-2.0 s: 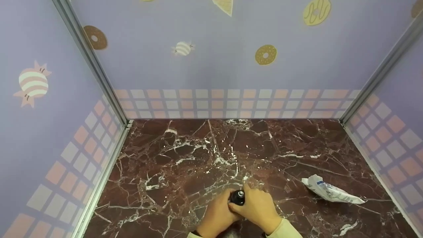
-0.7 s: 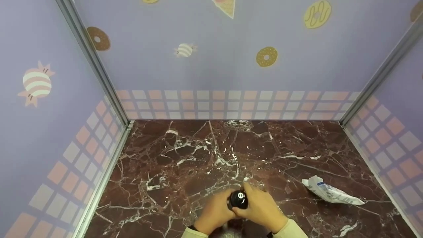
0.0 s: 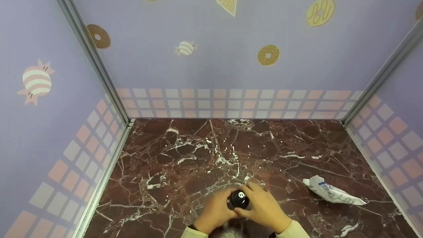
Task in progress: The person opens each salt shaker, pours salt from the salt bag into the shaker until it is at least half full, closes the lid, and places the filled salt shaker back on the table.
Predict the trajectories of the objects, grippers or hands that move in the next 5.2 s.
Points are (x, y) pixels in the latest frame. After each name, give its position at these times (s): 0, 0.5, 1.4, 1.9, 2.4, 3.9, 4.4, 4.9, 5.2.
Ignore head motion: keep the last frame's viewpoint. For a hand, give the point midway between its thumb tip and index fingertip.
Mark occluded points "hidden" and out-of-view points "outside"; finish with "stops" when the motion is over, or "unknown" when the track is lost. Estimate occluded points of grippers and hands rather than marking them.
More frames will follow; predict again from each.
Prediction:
clear glass salt shaker jar: (231, 204) (232, 203) (237, 203) (237, 203) (238, 203) (245, 199) (244, 197) (246, 198) (255, 200)
black salt shaker lid: (240, 199) (241, 199) (271, 197) (280, 202) stops
white salt bag: (332, 192) (332, 192) (332, 192) (332, 192) (332, 192) (325, 189) (326, 191) (326, 195) (322, 199)
left hand: (239, 200) (240, 200) (239, 201) (239, 200) (240, 201) (243, 195) (242, 195) (242, 193) (242, 183)
right hand: (235, 196) (237, 196) (269, 193) (276, 199) (277, 198) (324, 184) (327, 186) (330, 193) (327, 195)

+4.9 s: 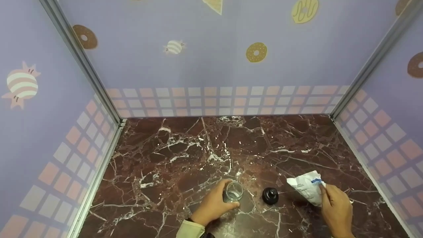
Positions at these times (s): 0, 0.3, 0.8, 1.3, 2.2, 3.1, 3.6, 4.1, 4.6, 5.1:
white salt bag: (313, 187) (308, 191) (279, 193) (265, 198) (253, 208) (271, 188) (279, 170) (268, 173) (260, 169) (268, 172)
left hand: (233, 188) (232, 179) (242, 178) (249, 184) (255, 193) (260, 173) (260, 167) (247, 169) (243, 166) (248, 171)
right hand: (317, 185) (314, 187) (285, 186) (268, 186) (253, 195) (273, 184) (289, 158) (282, 160) (269, 155) (283, 158)

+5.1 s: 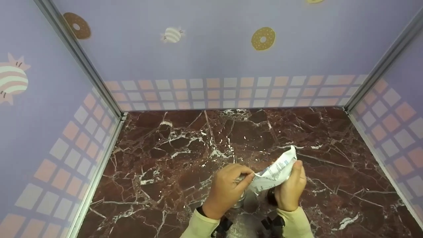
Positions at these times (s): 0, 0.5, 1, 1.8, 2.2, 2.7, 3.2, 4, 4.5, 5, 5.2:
white salt bag: (274, 173) (271, 175) (269, 178) (267, 183) (267, 182) stops
left hand: (251, 172) (246, 178) (243, 183) (240, 190) (239, 188) (238, 189) (238, 191) (232, 182) (236, 188) stops
right hand: (290, 157) (290, 158) (289, 162) (287, 165) (288, 166) (286, 168) (285, 165) stops

